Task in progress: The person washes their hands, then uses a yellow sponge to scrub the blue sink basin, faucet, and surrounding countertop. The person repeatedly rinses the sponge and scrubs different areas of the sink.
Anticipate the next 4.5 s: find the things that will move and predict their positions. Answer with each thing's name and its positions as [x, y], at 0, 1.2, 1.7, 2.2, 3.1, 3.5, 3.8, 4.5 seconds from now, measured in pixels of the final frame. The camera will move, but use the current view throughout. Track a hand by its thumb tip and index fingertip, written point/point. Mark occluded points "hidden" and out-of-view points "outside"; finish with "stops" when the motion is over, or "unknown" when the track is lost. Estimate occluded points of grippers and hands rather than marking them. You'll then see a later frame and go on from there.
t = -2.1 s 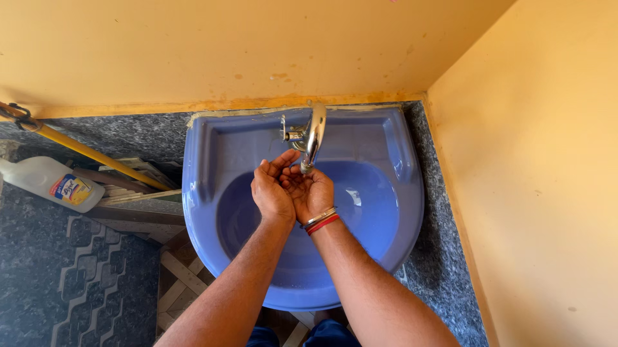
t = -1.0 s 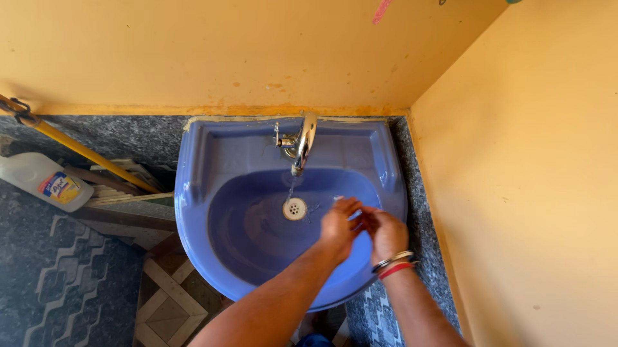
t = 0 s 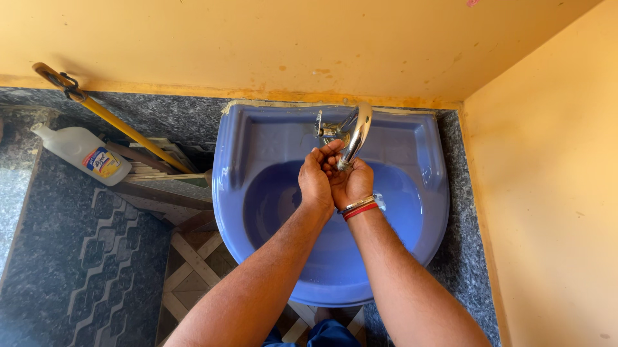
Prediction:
left hand: [313, 151]/[339, 145] [329, 196]/[341, 196] [301, 149]/[320, 146] [302, 156]/[320, 156] [237, 158]/[257, 157] [264, 189]/[279, 194] [282, 195]/[291, 202] [319, 246]/[321, 243]
right hand: [348, 156]/[338, 155] [380, 200]/[370, 208] [335, 152]/[324, 154] [329, 162]/[322, 163] [326, 158]/[321, 161] [285, 223]/[282, 239] [323, 183]/[315, 192] [367, 240]/[363, 248]

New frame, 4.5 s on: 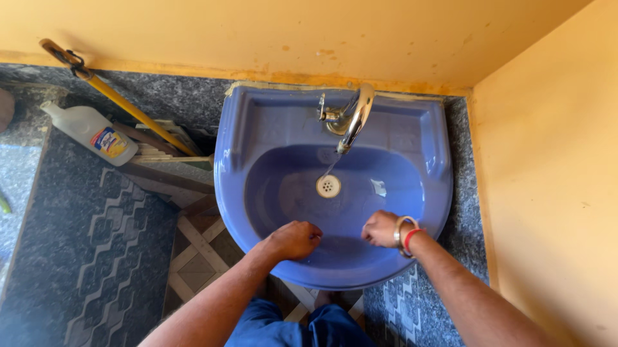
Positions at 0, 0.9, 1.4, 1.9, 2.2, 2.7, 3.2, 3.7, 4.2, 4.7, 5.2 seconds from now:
yellow sponge: outside outside outside outside outside outside outside outside [316, 209] [418, 209] [405, 209]
chrome faucet handle: [323, 108] [323, 108] [323, 108] [323, 108] [323, 108] [323, 108] [323, 108] [323, 108] [323, 108] [309, 119] [321, 121]
left hand: [317, 238]/[319, 235] [318, 152]/[332, 158] [373, 238]/[376, 233] [298, 164]/[303, 163] [301, 171]/[301, 168] [220, 175]/[225, 159] outside outside [317, 243]/[304, 203] [317, 128]/[305, 111] [314, 130]/[319, 120]
right hand: [365, 233]/[361, 241] [328, 151]/[318, 153] [405, 213]/[400, 220] [338, 182]/[327, 190] [330, 194]/[319, 200] [289, 188]/[288, 189] [287, 184]/[286, 185] [304, 192]/[301, 197] [315, 191]/[320, 177] [446, 173]/[418, 191] [416, 163]/[422, 181]

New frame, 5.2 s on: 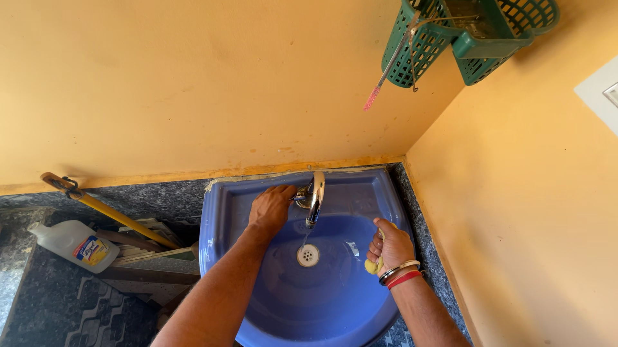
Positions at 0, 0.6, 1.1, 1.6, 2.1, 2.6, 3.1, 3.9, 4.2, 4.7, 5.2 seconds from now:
yellow sponge: [375, 260] [366, 236] [371, 245] [350, 244] hidden hidden hidden [320, 265] [339, 271] [354, 261] hidden
left hand: [290, 201]/[293, 192] [299, 193]/[291, 190] [291, 221]/[279, 211] [360, 257]/[349, 221] [359, 232]/[349, 241] [336, 215]/[334, 249] [330, 218]/[332, 251] [302, 227]/[324, 241] [326, 243]/[327, 237] [328, 250]/[334, 236] [319, 244]/[341, 243]
right hand: [377, 219]/[385, 233] [391, 209]/[363, 208] [390, 208]/[376, 223] [358, 220]/[345, 223] [382, 237]/[322, 240] [388, 229]/[343, 238] [369, 232]/[334, 244] [328, 257]/[323, 249] [344, 247]/[324, 247] [368, 233]/[352, 256] [365, 231]/[365, 258]

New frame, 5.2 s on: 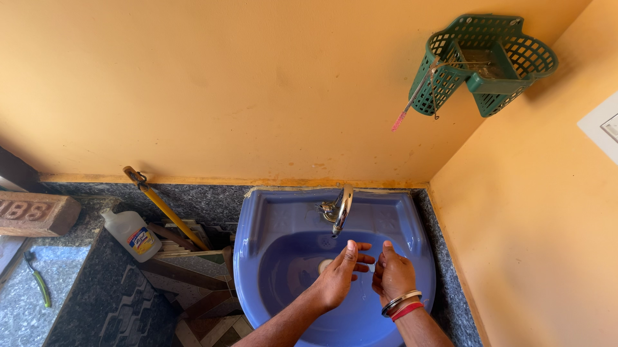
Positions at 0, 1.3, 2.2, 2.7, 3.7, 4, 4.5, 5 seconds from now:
yellow sponge: hidden [377, 278] [362, 268] [361, 277] [370, 267] [377, 266] [376, 277] [305, 236]
left hand: [350, 242]/[368, 248] [367, 271]/[358, 256] [358, 267]/[349, 248] [361, 273]/[353, 253] [357, 267]/[350, 255] [368, 271]/[357, 261] [302, 247]/[301, 246] [252, 227]/[250, 219]
right hand: [390, 241]/[389, 265] [402, 254]/[373, 261] [383, 269]/[379, 267] [369, 276]/[371, 265] [375, 271]/[384, 259] [379, 271]/[397, 256] [376, 280]/[386, 262] [309, 244]/[307, 219]

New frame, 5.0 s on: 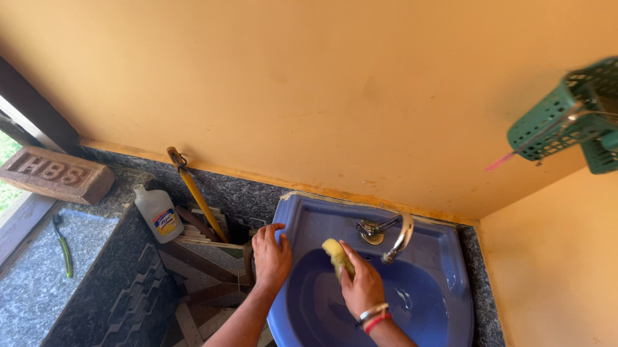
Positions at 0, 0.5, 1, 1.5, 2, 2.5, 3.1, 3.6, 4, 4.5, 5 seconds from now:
yellow sponge: [338, 258] [340, 245] [322, 220] [320, 222] [341, 227] [313, 244] [313, 233] [319, 229] [294, 283] [320, 223] [319, 226]
right hand: [342, 268]/[343, 240] [324, 259]/[324, 241] [318, 232]/[311, 217] [312, 233]/[305, 221] [336, 241]/[334, 223] [308, 258]/[302, 247] [303, 252]/[300, 233] [307, 247]/[310, 225] [288, 305]/[288, 281] [315, 238]/[321, 221] [310, 239]/[310, 220]

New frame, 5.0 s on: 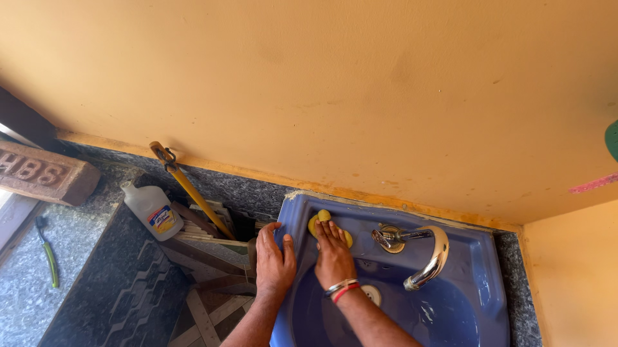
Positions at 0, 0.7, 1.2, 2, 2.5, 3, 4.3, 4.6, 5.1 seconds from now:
yellow sponge: [328, 228] [340, 210] [340, 213] [332, 213] [295, 203] [291, 225] [262, 242] [279, 216] [267, 268]
left hand: [286, 235]/[277, 224] [287, 234]/[276, 224] [287, 233]/[281, 224] [285, 234]/[277, 223] [278, 232]/[272, 222] [266, 235]/[256, 222] [215, 253]/[221, 243] [218, 254]/[224, 245] [240, 252]/[248, 243]
right hand: [318, 243]/[318, 222] [342, 227]/[335, 213] [323, 232]/[347, 211] [318, 229]/[329, 214] [288, 216]/[294, 195] [294, 238]/[297, 217] [271, 248]/[264, 248] [283, 227]/[276, 223] [279, 277]/[262, 267]

